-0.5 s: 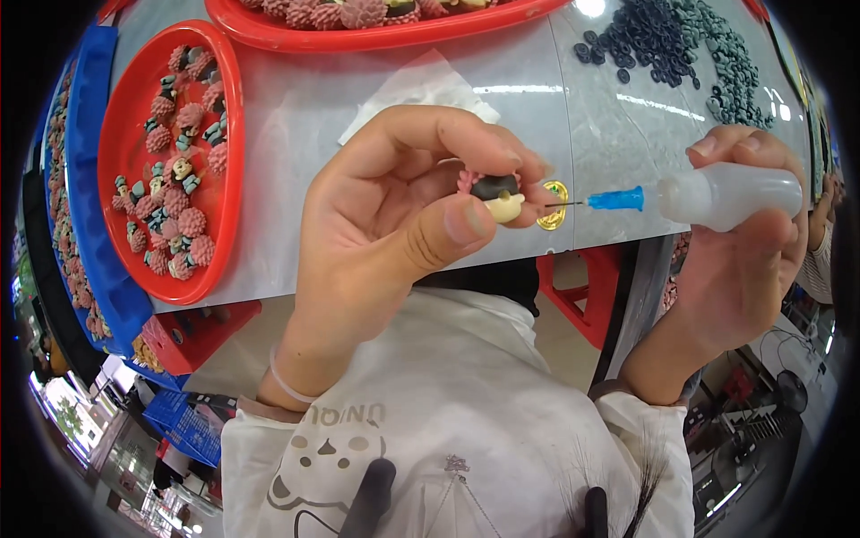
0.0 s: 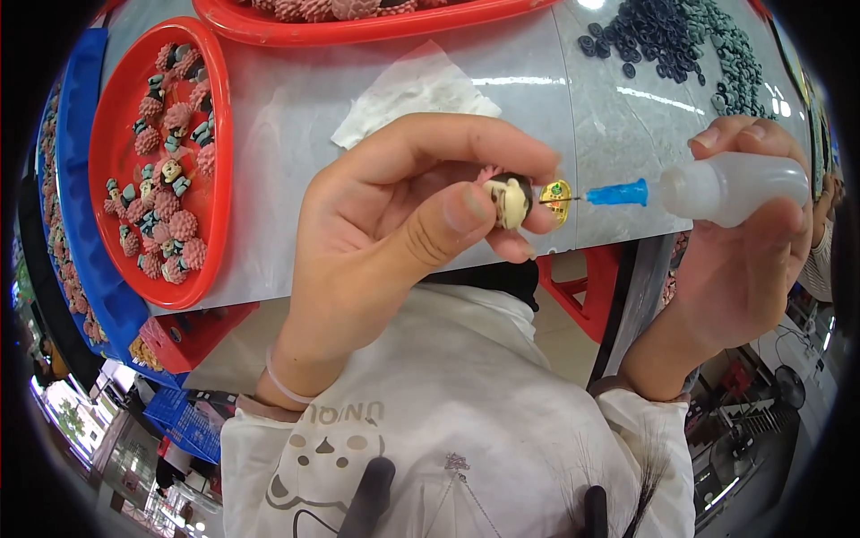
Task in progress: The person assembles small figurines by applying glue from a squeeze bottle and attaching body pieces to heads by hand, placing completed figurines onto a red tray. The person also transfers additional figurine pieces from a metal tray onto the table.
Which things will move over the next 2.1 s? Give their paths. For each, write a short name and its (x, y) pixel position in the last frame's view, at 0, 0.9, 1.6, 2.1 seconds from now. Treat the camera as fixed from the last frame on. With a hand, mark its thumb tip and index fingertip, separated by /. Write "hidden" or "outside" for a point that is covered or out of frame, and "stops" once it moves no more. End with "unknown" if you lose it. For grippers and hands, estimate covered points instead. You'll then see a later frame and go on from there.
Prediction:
pink and cream figurine head: (505, 199) (504, 180) (482, 190) (493, 197)
glue squeeze bottle with blue needle tip: (722, 190) (720, 274) (668, 129) (668, 129)
left hand: (489, 189)/(518, 140) (493, 176)/(513, 136) (460, 178)/(476, 152) (481, 189)/(480, 152)
right hand: (787, 223)/(721, 119) (770, 329)/(778, 210) (730, 81)/(730, 56) (790, 186)/(783, 149)

